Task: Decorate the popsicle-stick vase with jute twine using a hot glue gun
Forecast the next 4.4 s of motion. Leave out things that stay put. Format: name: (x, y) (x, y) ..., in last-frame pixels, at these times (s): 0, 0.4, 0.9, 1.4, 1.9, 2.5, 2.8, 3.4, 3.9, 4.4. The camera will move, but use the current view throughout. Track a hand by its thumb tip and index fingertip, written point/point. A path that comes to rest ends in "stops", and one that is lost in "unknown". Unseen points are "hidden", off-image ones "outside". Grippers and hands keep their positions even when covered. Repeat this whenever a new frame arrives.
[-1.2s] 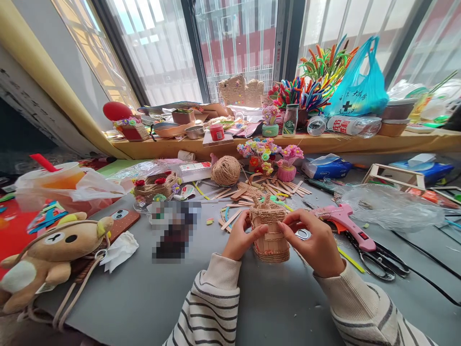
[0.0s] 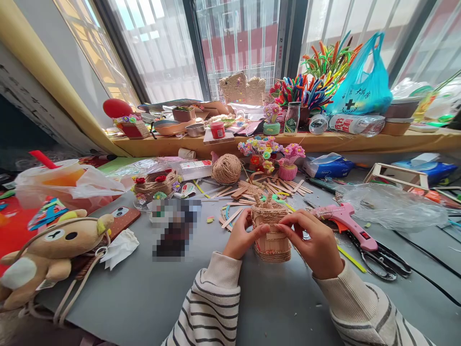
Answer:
jute twine strand: (295, 249) (289, 237) (316, 258) stops
long yellow strip: (351, 259) (351, 259) (351, 259) (351, 259) (351, 259) (351, 259) (351, 259) (351, 259) (308, 219) (305, 215)
left hand: (268, 226)/(263, 212) (265, 221)/(263, 212) (259, 214)/(256, 209) stops
right hand: (281, 225)/(281, 228) (279, 225)/(280, 229) (352, 201)/(345, 204) (362, 231)/(363, 231) (359, 227)/(356, 232) (359, 223)/(356, 229) (329, 233)/(332, 232) (326, 235)/(327, 239) (315, 234)/(314, 233) (305, 232)/(301, 234)

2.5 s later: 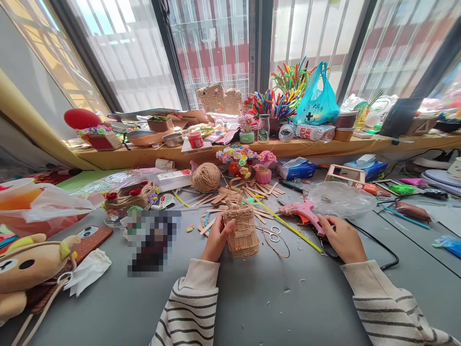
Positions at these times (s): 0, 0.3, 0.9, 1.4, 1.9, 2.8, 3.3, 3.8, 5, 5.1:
pink hot glue gun: (306, 211) (306, 211) (306, 211) (306, 211) (306, 211) (306, 211) (291, 210) (293, 211) (309, 189) (309, 190)
long yellow strip: (292, 229) (292, 229) (292, 229) (274, 218) (271, 215) (267, 213) (268, 228) (268, 228) (272, 207) (272, 208)
left hand: (233, 219)/(234, 214) (234, 218)/(234, 212) (235, 219)/(235, 211) (234, 219)/(235, 212) (234, 219)/(235, 214) (234, 219)/(235, 215) (234, 221)/(233, 214) (241, 233)/(228, 212) (273, 176)/(267, 178) (271, 176)/(266, 180)
right hand: (318, 217)/(318, 222) (297, 229)/(300, 228) (294, 231)/(296, 235) (286, 231)/(286, 230) (277, 230)/(275, 233) (262, 222)/(258, 225) (290, 214)/(296, 209) (294, 216)/(301, 217) (307, 198)/(309, 195) (307, 198)/(309, 194)

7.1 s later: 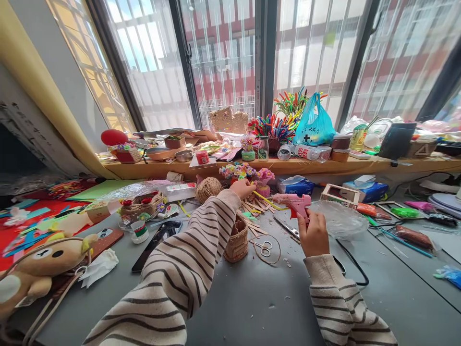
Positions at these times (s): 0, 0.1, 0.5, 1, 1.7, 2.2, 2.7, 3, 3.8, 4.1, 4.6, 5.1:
pink hot glue gun: (297, 204) (296, 203) (293, 204) (294, 205) (294, 205) (334, 202) (347, 199) (369, 200) (338, 198) (330, 200) (311, 204) (309, 206)
long yellow strip: (266, 201) (265, 201) (260, 209) (263, 209) (270, 209) (251, 206) (230, 202) (225, 202) stops
large black-handled scissors: (292, 232) (292, 232) (292, 232) (292, 232) (292, 232) (292, 232) (292, 232) (292, 232) (301, 234) (304, 235) (294, 227) (294, 228)
left hand: (256, 187)/(252, 190) (258, 187)/(254, 191) (267, 191)/(261, 194) (266, 197)/(264, 197) (257, 193)/(255, 192) unknown
right hand: (300, 214)/(302, 209) (299, 214)/(301, 209) (296, 215)/(300, 209) (296, 215)/(300, 210) (296, 216)/(300, 211) (324, 212)/(326, 207) (339, 208)/(350, 209) (354, 210)/(368, 212) (330, 206)/(342, 210) (315, 208)/(321, 212) (306, 211)/(305, 210) (306, 212)/(303, 214)

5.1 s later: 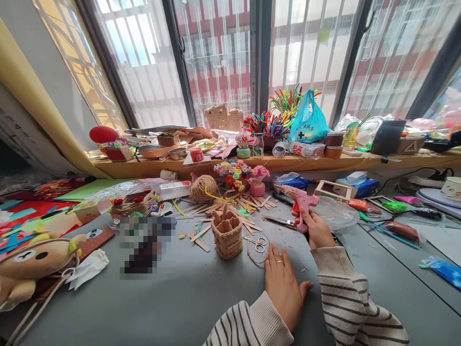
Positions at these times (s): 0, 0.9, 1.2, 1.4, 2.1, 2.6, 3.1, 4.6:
popsicle-stick vase: (227, 234) (227, 234) (227, 234) (227, 234) (228, 233) (235, 232) (239, 241) (244, 247)
pink hot glue gun: (302, 202) (301, 201) (300, 203) (296, 207) (281, 220) (279, 219) (256, 221) (256, 221)
jute twine strand: (257, 262) (257, 262) (257, 262) (257, 262) (257, 262) (257, 262) (249, 248) (244, 233)
left hand: (308, 284)/(283, 249) (315, 265)/(307, 240) (309, 269)/(307, 246) (285, 271)/(290, 261) (234, 238)/(209, 215) (232, 223)/(226, 204) (233, 227)/(229, 214) (232, 225)/(248, 227)
right hand: (299, 208)/(296, 210) (297, 209)/(295, 211) (297, 208)/(296, 212) (296, 210)/(296, 215) (286, 219)/(287, 233) (281, 221)/(285, 229) (255, 240)/(259, 243) (252, 239)/(251, 240)

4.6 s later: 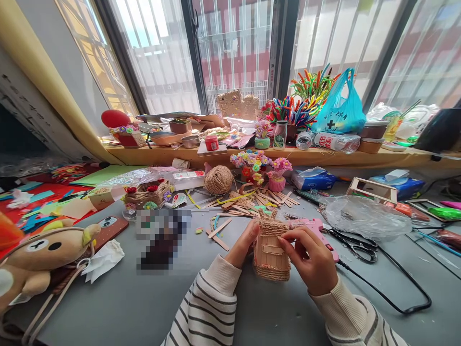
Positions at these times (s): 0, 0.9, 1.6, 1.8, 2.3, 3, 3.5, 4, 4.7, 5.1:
popsicle-stick vase: (272, 249) (270, 250) (265, 251) (263, 253) (263, 257) (263, 259) (259, 248) (252, 240) (237, 234) (239, 234)
pink hot glue gun: (314, 229) (314, 229) (314, 229) (314, 229) (314, 229) (314, 229) (314, 229) (313, 228) (316, 222) (324, 222)
jute twine strand: (283, 237) (282, 239) (291, 240) (291, 240) (292, 242) (291, 238) (289, 232) (259, 230) stops
left hand: (258, 223)/(274, 226) (267, 235)/(268, 221) (254, 227)/(273, 229) (249, 227)/(271, 230) (247, 231)/(270, 226) (246, 233)/(270, 223) (246, 223)/(267, 225) (238, 217)/(257, 216) (216, 217)/(243, 206) (219, 214)/(246, 211)
right hand: (284, 241)/(283, 242) (283, 243)/(282, 245) (297, 236)/(295, 237) (298, 241)/(294, 238) (294, 239)/(292, 241) (291, 237)/(293, 241) (298, 230)/(295, 233) (313, 229)/(319, 233) (313, 228)/(323, 225) (310, 232)/(316, 229)

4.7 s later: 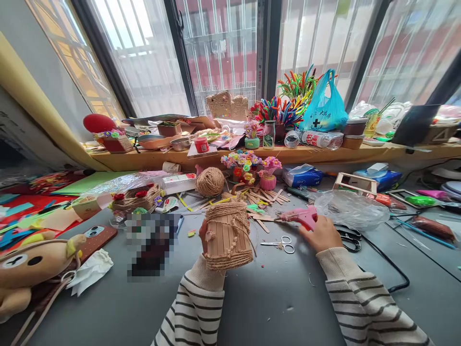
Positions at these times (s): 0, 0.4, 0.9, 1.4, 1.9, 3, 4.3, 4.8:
popsicle-stick vase: (228, 235) (230, 235) (232, 234) (233, 235) (241, 230) (252, 236) (253, 254) (254, 260)
pink hot glue gun: (304, 217) (310, 217) (317, 219) stops
jute twine strand: (247, 232) (247, 232) (247, 232) (247, 232) (247, 232) (277, 259) (279, 233) (279, 239)
small silver scissors: (282, 244) (282, 244) (282, 244) (279, 247) (284, 249) hidden (298, 247) (298, 247)
left hand: (206, 219)/(233, 207) (209, 217)/(236, 211) (210, 218)/(238, 212) (213, 218)/(239, 213) (229, 213)/(246, 213) (245, 219)/(249, 216) (238, 228)/(262, 228) (241, 236)/(266, 227)
right hand: (303, 224)/(312, 220) (299, 228)/(305, 224) (279, 244)/(280, 248) (281, 235)/(279, 230) (296, 252)/(297, 253) (279, 239)/(284, 248) (283, 228)/(288, 238) (280, 230)/(285, 240)

